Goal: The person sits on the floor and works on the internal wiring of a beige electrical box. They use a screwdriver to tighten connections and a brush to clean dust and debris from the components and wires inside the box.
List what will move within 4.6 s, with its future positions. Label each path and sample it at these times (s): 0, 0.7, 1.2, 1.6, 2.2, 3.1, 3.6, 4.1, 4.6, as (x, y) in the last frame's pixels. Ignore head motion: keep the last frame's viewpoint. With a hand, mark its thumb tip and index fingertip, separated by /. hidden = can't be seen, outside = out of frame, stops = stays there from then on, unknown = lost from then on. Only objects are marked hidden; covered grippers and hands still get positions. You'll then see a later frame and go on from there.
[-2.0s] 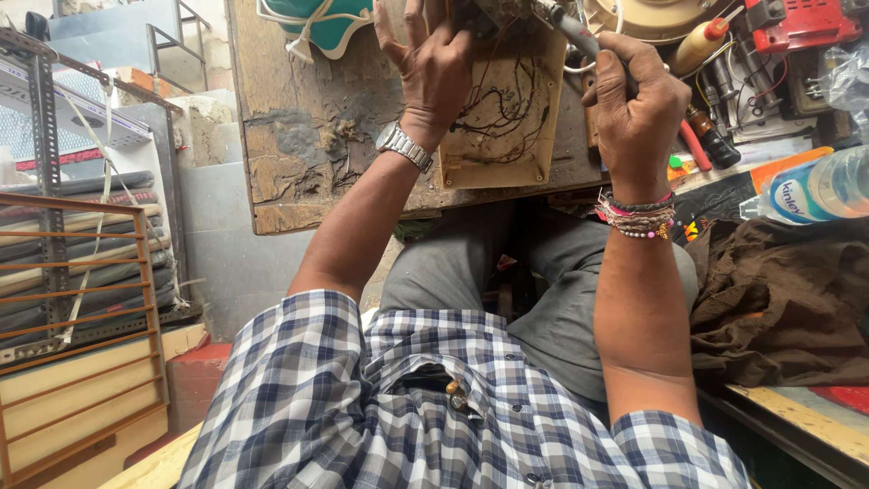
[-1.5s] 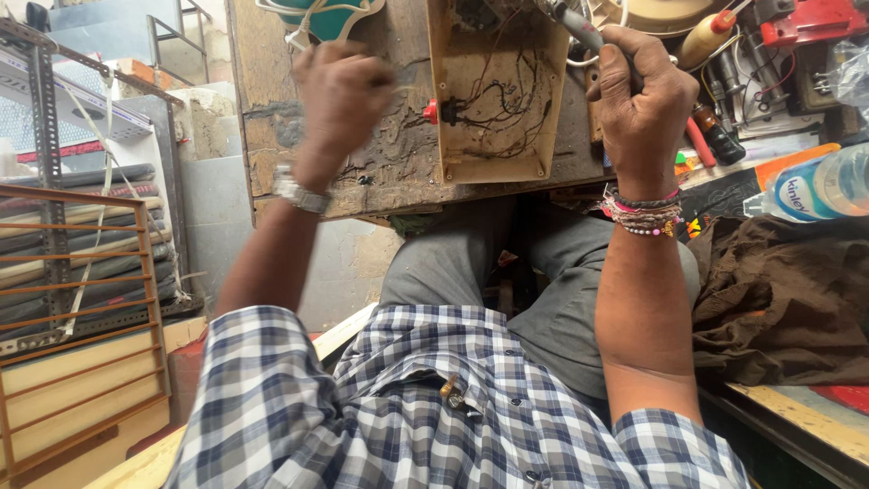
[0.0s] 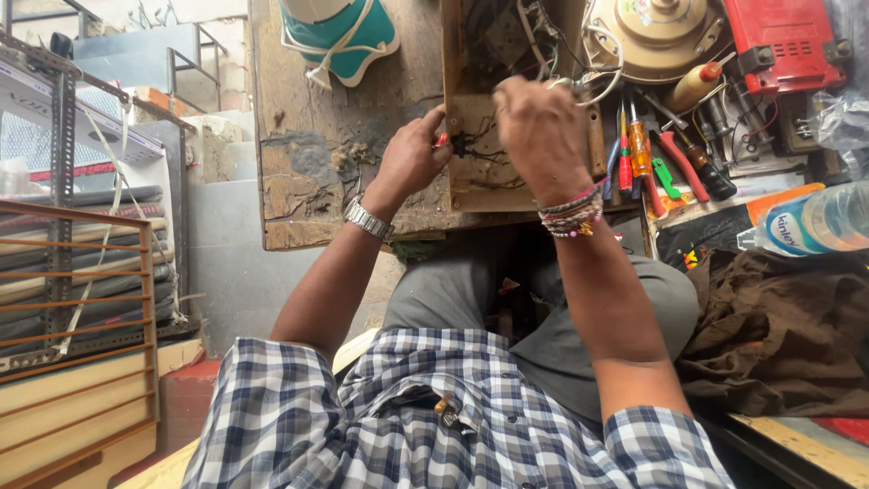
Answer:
grey-handled paint brush: (523, 90) (511, 98) (490, 143) (527, 130) (479, 129) (461, 128) (511, 102) (555, 74) (505, 127)
beige electrical box with wiring: (505, 95) (506, 95) (509, 103) (503, 118) stops
left hand: (447, 145)/(446, 104) (445, 147)/(446, 103) (446, 148)/(445, 104) (442, 140)/(438, 108) (438, 144)/(439, 91) (401, 127)/(403, 110) (336, 131)/(320, 106) (335, 118)/(325, 131) (453, 133)/(448, 91)
right hand: (499, 98)/(509, 103) (491, 100)/(496, 94) (495, 159)/(499, 144) (556, 129)/(551, 125) (529, 128)/(512, 129) (506, 133)/(492, 129) (560, 119)/(545, 111) (587, 107)/(583, 88) (493, 148)/(499, 127)

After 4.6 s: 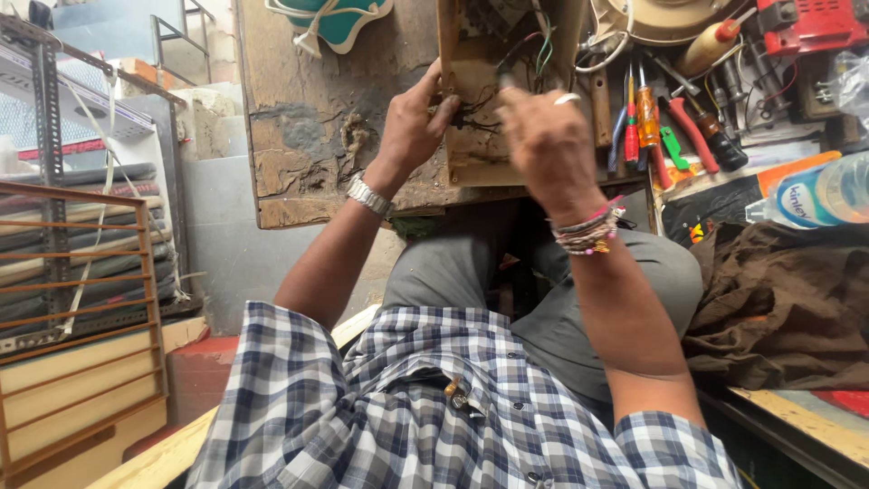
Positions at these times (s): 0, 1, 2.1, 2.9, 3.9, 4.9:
grey-handled paint brush: (511, 87) (555, 117) (488, 82) outside (584, 68) (599, 54)
left hand: (455, 97)/(449, 50) (488, 109)/(498, 53) (450, 121)/(447, 63) (456, 117)/(449, 56) (459, 117)/(448, 63) (501, 78)/(482, 66)
right hand: (497, 110)/(504, 87) (584, 132)/(575, 115) (476, 99)/(487, 69) (638, 9)/outside (602, 67)/(600, 68) (623, 67)/(617, 64)

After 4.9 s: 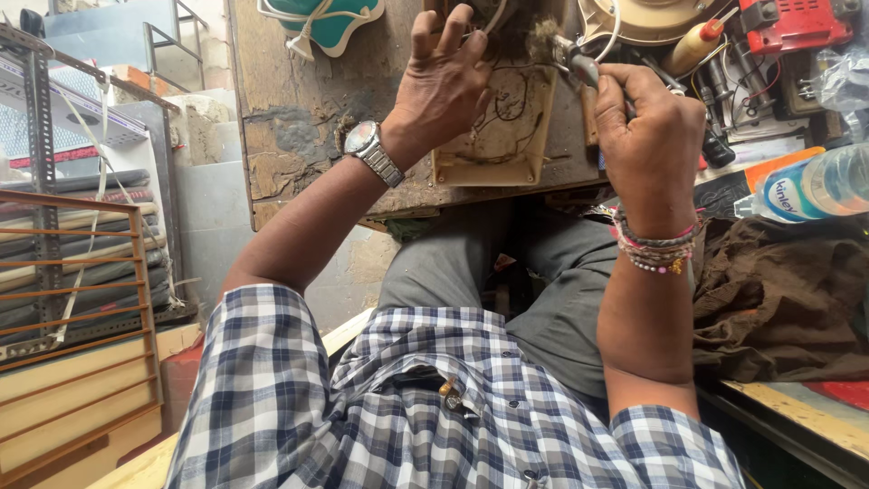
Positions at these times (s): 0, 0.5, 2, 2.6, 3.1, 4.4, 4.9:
grey-handled paint brush: (580, 62) (591, 31) (531, 71) (555, 52) (530, 109) (533, 123) (530, 124)
beige electrical box with wiring: (497, 79) (483, 82) (483, 77) (482, 79) (492, 75) (483, 76) (480, 79)
left hand: (488, 87)/(469, 75) (492, 86)/(483, 100) (430, 86)/(431, 73) (430, 88)/(434, 76) (468, 48)/(480, 43) (502, 16)/(508, 18) (497, 21)/(495, 26)
right hand: (604, 75)/(598, 72) (610, 56)/(606, 40) (538, 96)/(540, 88) (562, 73)/(563, 67) (537, 107)/(545, 109) (536, 119)/(545, 120) (536, 122)/(543, 123)

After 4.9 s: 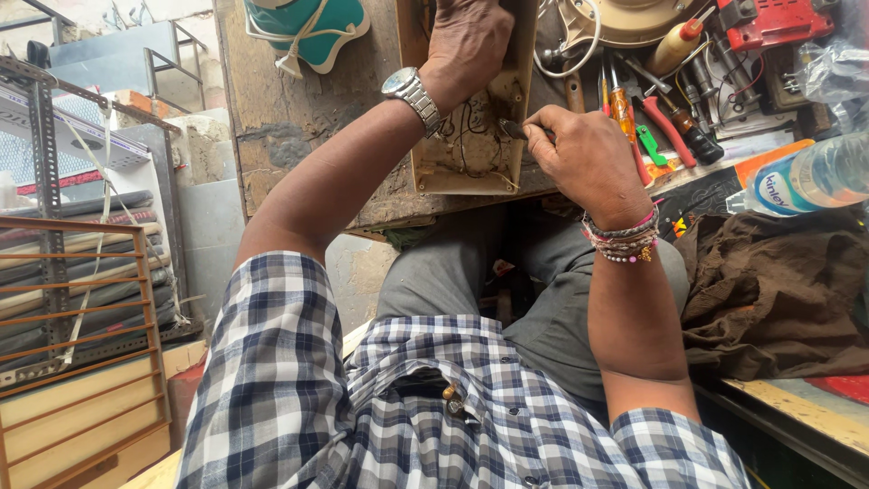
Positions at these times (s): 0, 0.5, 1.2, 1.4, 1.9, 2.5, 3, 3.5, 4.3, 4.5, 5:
grey-handled paint brush: (520, 130) (520, 130) (550, 107) (569, 37) (512, 36) (548, 11) (533, 67) (525, 117) (518, 156) (559, 123) (517, 128)
right hand: (526, 128)/(532, 128) (526, 127)/(533, 128) (569, 109)/(567, 112) (575, 66)/(574, 49) (521, 51)/(531, 31) (549, 18)/(564, 25) (534, 60)/(548, 74) (521, 136)/(525, 118) (507, 141)/(515, 138) (555, 110)/(559, 116) (509, 114)/(514, 116)

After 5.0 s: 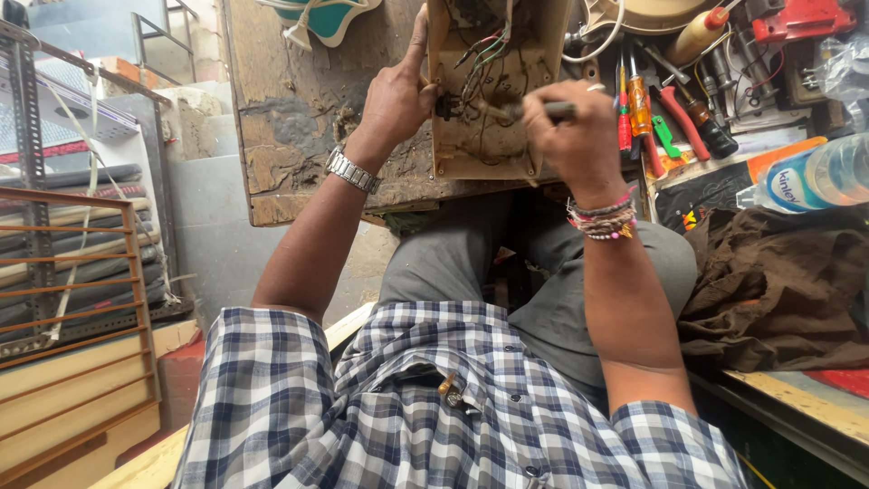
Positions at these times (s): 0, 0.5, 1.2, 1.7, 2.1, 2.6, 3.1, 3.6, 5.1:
grey-handled paint brush: (532, 111) (582, 104) (583, 108) (578, 127) (526, 141) (541, 144) (520, 136) (521, 131) (511, 118)
left hand: (432, 89)/(414, 10) (432, 85)/(415, 14) (550, 139)/(495, 122) (432, 35)/(437, 31) (437, 34)/(441, 26) (446, 50)/(450, 44) (448, 60)/(453, 54) (485, 156)/(484, 130) (453, 184)/(456, 178)
right hand: (525, 96)/(530, 99) (602, 84)/(592, 90) (604, 96)/(594, 95) (584, 107)/(584, 113) (517, 132)/(523, 128) (532, 136)/(539, 137) (516, 134)/(522, 135) (522, 121)/(528, 115) (496, 106)/(504, 112)

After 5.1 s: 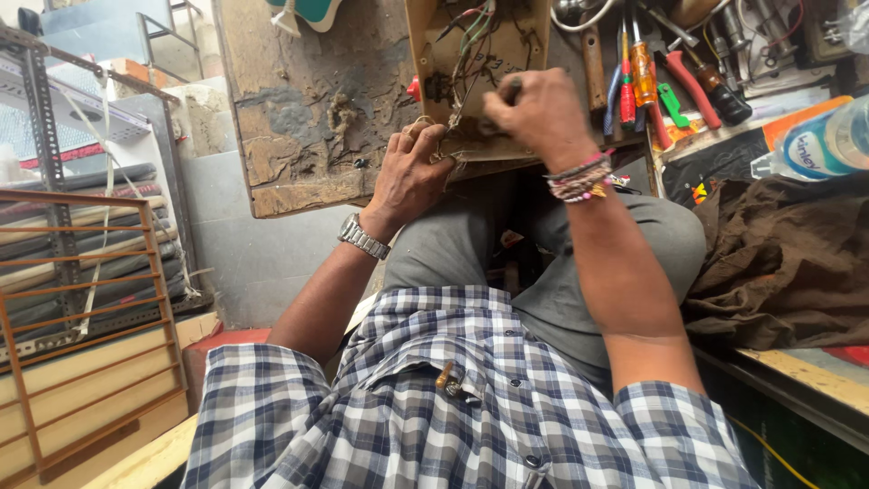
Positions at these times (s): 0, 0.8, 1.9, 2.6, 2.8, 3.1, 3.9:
grey-handled paint brush: (502, 101) (550, 93) (500, 65) (460, 71) (452, 75) (507, 55) (462, 74)
beige electrical box with wiring: (481, 62) (491, 62) (464, 80) stops
left hand: (447, 172)/(449, 167) (449, 169)/(453, 154) (317, 75)/(321, 59) (366, 55)/(365, 51) (353, 52)/(352, 46) (289, 73)/(272, 59) (311, 42)/(318, 36)
right hand: (486, 88)/(495, 95) (540, 81)/(548, 85) (535, 65)/(525, 57) (504, 72)/(492, 65) (498, 78)/(490, 68) (548, 63)/(540, 48) (508, 80)/(498, 67)

